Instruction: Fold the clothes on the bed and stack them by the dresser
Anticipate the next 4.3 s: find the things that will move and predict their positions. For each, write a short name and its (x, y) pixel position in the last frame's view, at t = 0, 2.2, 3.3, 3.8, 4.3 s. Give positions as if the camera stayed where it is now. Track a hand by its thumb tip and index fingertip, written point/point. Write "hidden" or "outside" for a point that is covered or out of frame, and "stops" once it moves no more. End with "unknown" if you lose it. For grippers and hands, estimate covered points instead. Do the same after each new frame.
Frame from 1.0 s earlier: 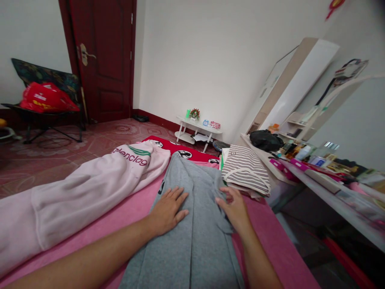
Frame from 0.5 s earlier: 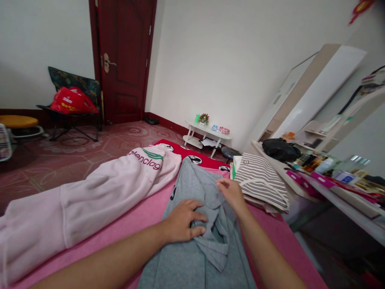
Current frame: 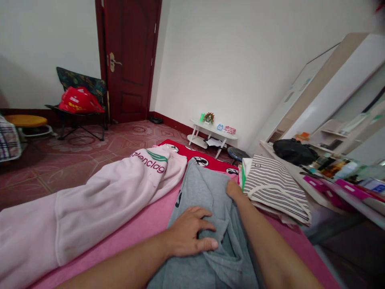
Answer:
grey long-sleeve shirt with black lettering: (209, 226) (197, 254) (208, 227) (209, 230) (200, 240)
left hand: (219, 253)/(220, 232) (206, 123)/(207, 123) (207, 217)/(210, 214) (207, 220)/(210, 219) (207, 219)/(211, 218)

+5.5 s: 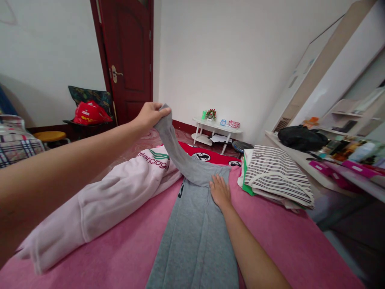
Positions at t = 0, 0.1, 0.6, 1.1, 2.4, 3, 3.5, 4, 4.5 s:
grey long-sleeve shirt with black lettering: (197, 229) (198, 232) (200, 228) (201, 225) outside outside (194, 288) (203, 217) (198, 242)

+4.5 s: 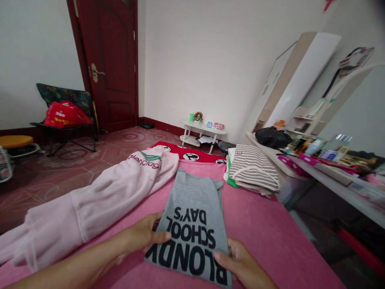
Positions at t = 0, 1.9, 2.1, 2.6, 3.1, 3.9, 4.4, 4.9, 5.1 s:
grey long-sleeve shirt with black lettering: (192, 225) (198, 207) (220, 147) (204, 209) (204, 209) (203, 209) (215, 203) (230, 185) (254, 157)
left hand: (176, 232)/(181, 221) (193, 163)/(186, 151) (203, 136)/(192, 115) (186, 218)/(198, 209) (205, 193)/(207, 184) (186, 195)/(175, 198) (229, 256)/(230, 219) (209, 203)/(216, 208) (211, 202)/(215, 213)

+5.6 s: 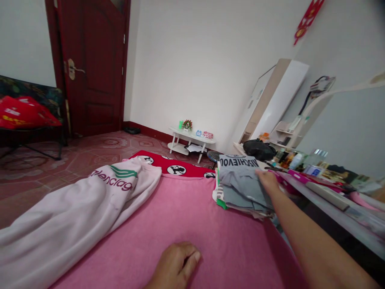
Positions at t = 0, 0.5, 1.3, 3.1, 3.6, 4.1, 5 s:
grey long-sleeve shirt with black lettering: (242, 181) (237, 182) (246, 190) stops
pale pink sweatshirt: (75, 215) (75, 215) (75, 215) hidden (169, 228) (150, 265) (153, 270)
left hand: (200, 254)/(195, 271) (196, 263)/(201, 269) (193, 264)/(199, 270) unknown
right hand: (255, 171)/(258, 175) (240, 177)/(247, 170) (210, 215)/(216, 199) (195, 228)/(191, 221) (204, 232)/(204, 208) (237, 222)/(233, 218) (197, 234)/(198, 220)

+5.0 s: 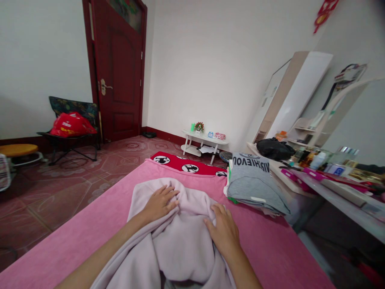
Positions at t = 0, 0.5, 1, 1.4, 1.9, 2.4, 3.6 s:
pale pink sweatshirt: (174, 237) (174, 237) (174, 237) (174, 237) (174, 237) (174, 237) (173, 253)
left hand: (178, 202)/(180, 192) (177, 201)/(179, 192) (178, 202)/(180, 192) (177, 202)/(180, 192) (177, 202)/(180, 192) (177, 202)/(180, 192) (149, 189)/(152, 186)
right hand: (209, 218)/(210, 208) (209, 218)/(210, 207) (209, 218)/(211, 207) (209, 217)/(211, 207) (209, 218)/(211, 207) (209, 217)/(211, 207) (240, 224)/(230, 209)

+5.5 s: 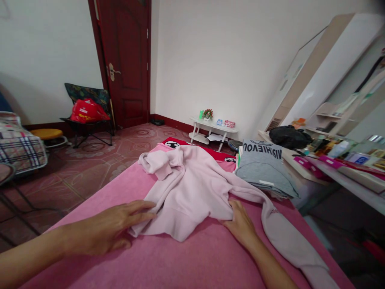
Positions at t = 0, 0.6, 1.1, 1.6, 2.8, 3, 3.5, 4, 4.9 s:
pale pink sweatshirt: (192, 191) (203, 196) (204, 217) (204, 217) (188, 220) (189, 215) (191, 211) stops
left hand: (128, 241)/(157, 217) (133, 194)/(141, 187) (180, 263)/(190, 245) (208, 199)/(205, 186) (154, 180)/(151, 184) (161, 158)/(162, 152) (170, 154)/(169, 147) (197, 171)/(195, 163) (195, 185)/(190, 174)
right hand: (223, 217)/(225, 205) (272, 216)/(268, 195) (253, 218)/(245, 211) (232, 192)/(232, 182) (226, 181)/(228, 173) (228, 182)/(231, 173) (226, 171)/(227, 170) (210, 171)/(214, 165) (209, 188)/(215, 181)

